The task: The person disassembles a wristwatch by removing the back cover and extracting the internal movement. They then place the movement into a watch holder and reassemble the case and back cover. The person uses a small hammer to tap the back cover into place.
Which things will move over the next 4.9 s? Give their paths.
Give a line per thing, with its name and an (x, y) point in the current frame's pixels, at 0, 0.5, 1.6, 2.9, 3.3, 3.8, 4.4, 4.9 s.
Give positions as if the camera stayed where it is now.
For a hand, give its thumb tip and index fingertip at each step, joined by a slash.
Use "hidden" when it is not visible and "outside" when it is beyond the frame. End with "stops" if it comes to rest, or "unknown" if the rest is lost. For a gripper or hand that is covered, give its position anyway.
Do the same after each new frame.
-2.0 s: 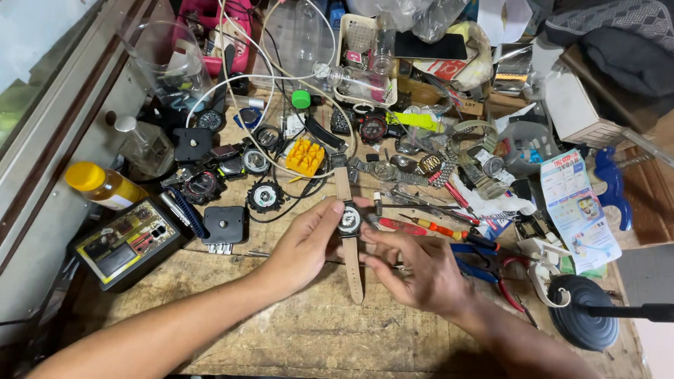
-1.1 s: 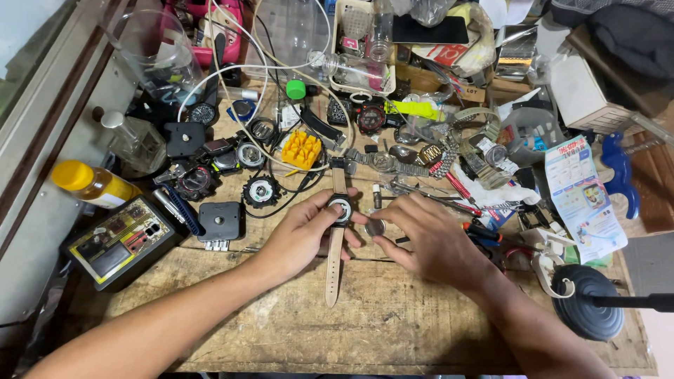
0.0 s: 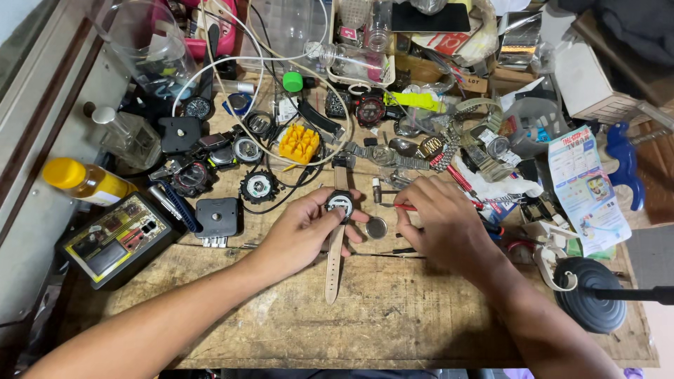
wristwatch with tan-lined strap: (339, 205) (338, 205) (348, 212) (353, 219) (350, 215) (356, 223) (346, 209) (363, 243)
small black screwdriver: hidden (414, 232) (397, 205) (389, 204) (401, 205) (395, 226) (412, 217) (408, 250)
white plastic spacer ring: (339, 205) (339, 205) (348, 211) (354, 218) (350, 215) (356, 224) (379, 216) hidden
watch movement with black dial: hidden hidden hidden hidden hidden hidden (346, 208) (363, 243)
left hand: (342, 213)/(359, 197) (343, 210)/(360, 197) (352, 221)/(371, 203) (357, 224)/(377, 214) (348, 222)/(366, 209) (357, 232)/(371, 223) (348, 219)/(367, 199) (359, 246)/(377, 208)
right hand: (399, 206)/(398, 206) (397, 224)/(397, 224) (393, 210)/(383, 194) (398, 205)/(394, 196) (400, 207)/(398, 194) (368, 236)/(370, 225) (396, 226)/(394, 217) (382, 239)/(362, 222)

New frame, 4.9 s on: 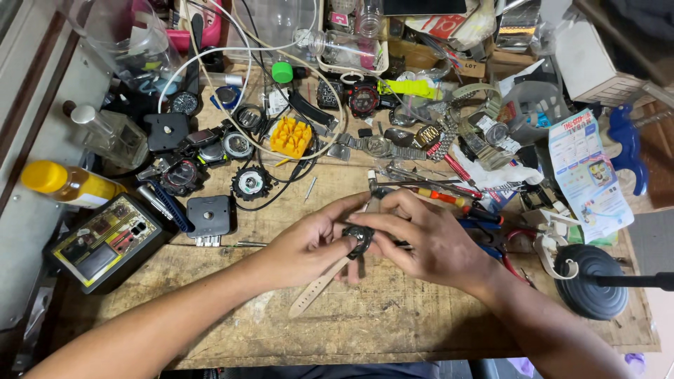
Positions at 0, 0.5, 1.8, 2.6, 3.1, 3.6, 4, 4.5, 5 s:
wristwatch with tan-lined strap: (357, 239) (359, 224) (344, 221) (338, 205) (343, 210) (344, 213) (334, 204) (337, 216) (327, 222)
small black screwdriver: (403, 245) (403, 225) (387, 241) (401, 195) (396, 195) (394, 202) (392, 203) (386, 205) (370, 213)
watch movement with black dial: (357, 239) (359, 224) (343, 221) (338, 205) (343, 210) (343, 213) hidden hidden hidden
left hand: (353, 243)/(371, 202) (343, 236)/(360, 201) (334, 197)/(361, 206) (342, 219)/(360, 195) (343, 227)/(364, 193) (343, 219)/(365, 195) (334, 203)/(337, 210) (342, 218)/(344, 175) (352, 220)/(359, 204)
right hand: (377, 234)/(355, 218) (383, 235)/(376, 215) (370, 248)/(361, 236) (398, 199)/(397, 186) (402, 201)/(404, 188) (397, 207)/(402, 193) (395, 206)/(398, 192) (389, 209)/(391, 196) (377, 215)/(377, 205)

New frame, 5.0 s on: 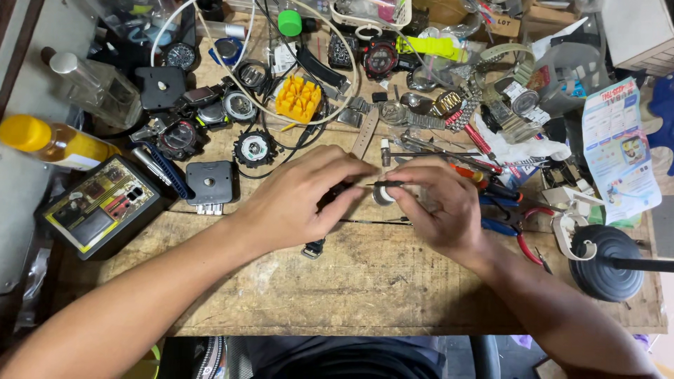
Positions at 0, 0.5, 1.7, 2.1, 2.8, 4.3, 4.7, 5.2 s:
small black screwdriver: (385, 184) (350, 164) (337, 164) (340, 168) (337, 174) stops
left hand: (366, 191)/(374, 174) (346, 177)/(353, 170) (337, 174)/(346, 174) (335, 179)/(346, 178) (333, 183)/(338, 184) (326, 179)/(335, 178) (329, 181)/(336, 179) (335, 181)/(341, 173)
right hand: (393, 186)/(394, 175) (376, 194)/(372, 182) (357, 196)/(358, 195) (356, 198)/(357, 197) (354, 196)/(355, 197) (360, 195)/(358, 195) (356, 195)/(354, 195) (350, 203)/(358, 192)

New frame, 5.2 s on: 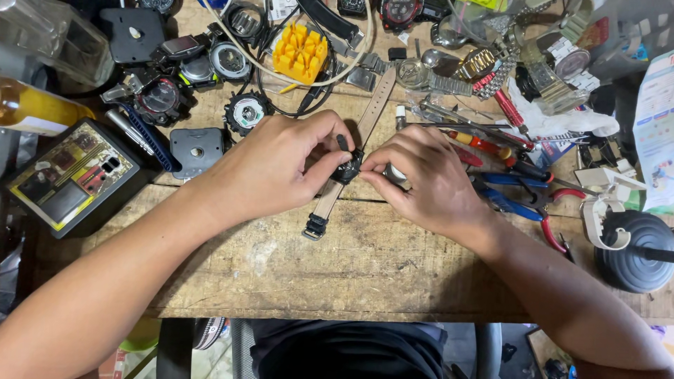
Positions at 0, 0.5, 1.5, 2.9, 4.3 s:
small black screwdriver: (342, 143) (343, 147) (345, 151) (331, 126) (340, 138)
left hand: (344, 156)/(352, 146) (344, 158)/(352, 146) (342, 162)/(346, 162) (336, 144)/(343, 133) (345, 144)/(344, 139)

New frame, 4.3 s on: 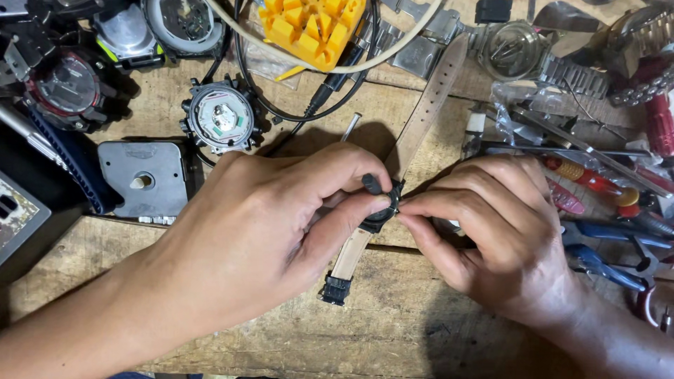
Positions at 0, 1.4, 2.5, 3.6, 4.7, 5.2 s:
wristwatch with tan-lined strap: (379, 207) (379, 207) (379, 207) (379, 207) (398, 214) (430, 252)
small black screwdriver: (372, 185) (367, 173) (379, 185) hidden hidden (389, 118)
watch movement with black dial: (380, 207) (380, 207) hidden hidden (393, 200) (410, 206)
left hand: (379, 201)/(378, 188) (373, 190)/(374, 182) (382, 200)/(391, 186) (350, 217)/(370, 218) (362, 161)/(349, 152) (352, 159)/(349, 126)
right hand: (401, 208)/(413, 210) (398, 210)/(411, 208) (403, 207)/(411, 206) (404, 201)/(411, 210) (425, 207)/(392, 164) (431, 205)/(423, 191)

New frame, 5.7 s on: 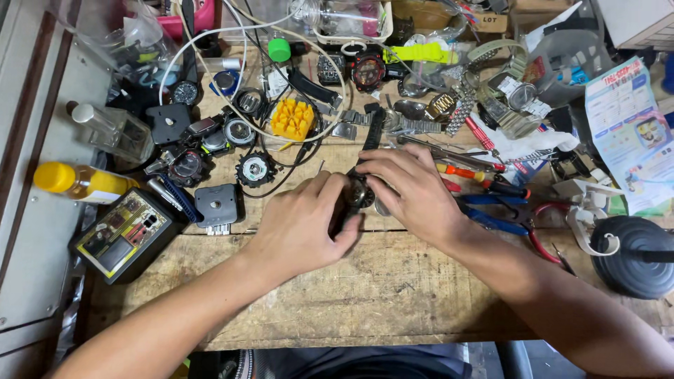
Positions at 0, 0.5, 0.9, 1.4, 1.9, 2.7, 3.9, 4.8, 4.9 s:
wristwatch with tan-lined strap: (356, 195) (322, 175) (333, 169) stops
watch movement with black dial: (359, 196) (361, 197) (352, 190) (366, 198) (366, 201) (331, 160) (354, 173) stops
left hand: (358, 222)/(345, 190) (310, 191)/(309, 167) (341, 195)/(348, 178) (362, 207)/(381, 174) (367, 218)/(369, 185) (340, 176)/(334, 141) (343, 182)/(350, 166) (348, 177)/(357, 178) (349, 176)/(358, 178)
right hand: (368, 177)/(361, 170) (363, 210)/(354, 186) (362, 199)/(355, 182) (380, 189)/(386, 150) (383, 194)/(389, 158) (368, 190)/(363, 191) (375, 191)/(376, 185) (383, 184)/(385, 179) (383, 183)/(384, 178)

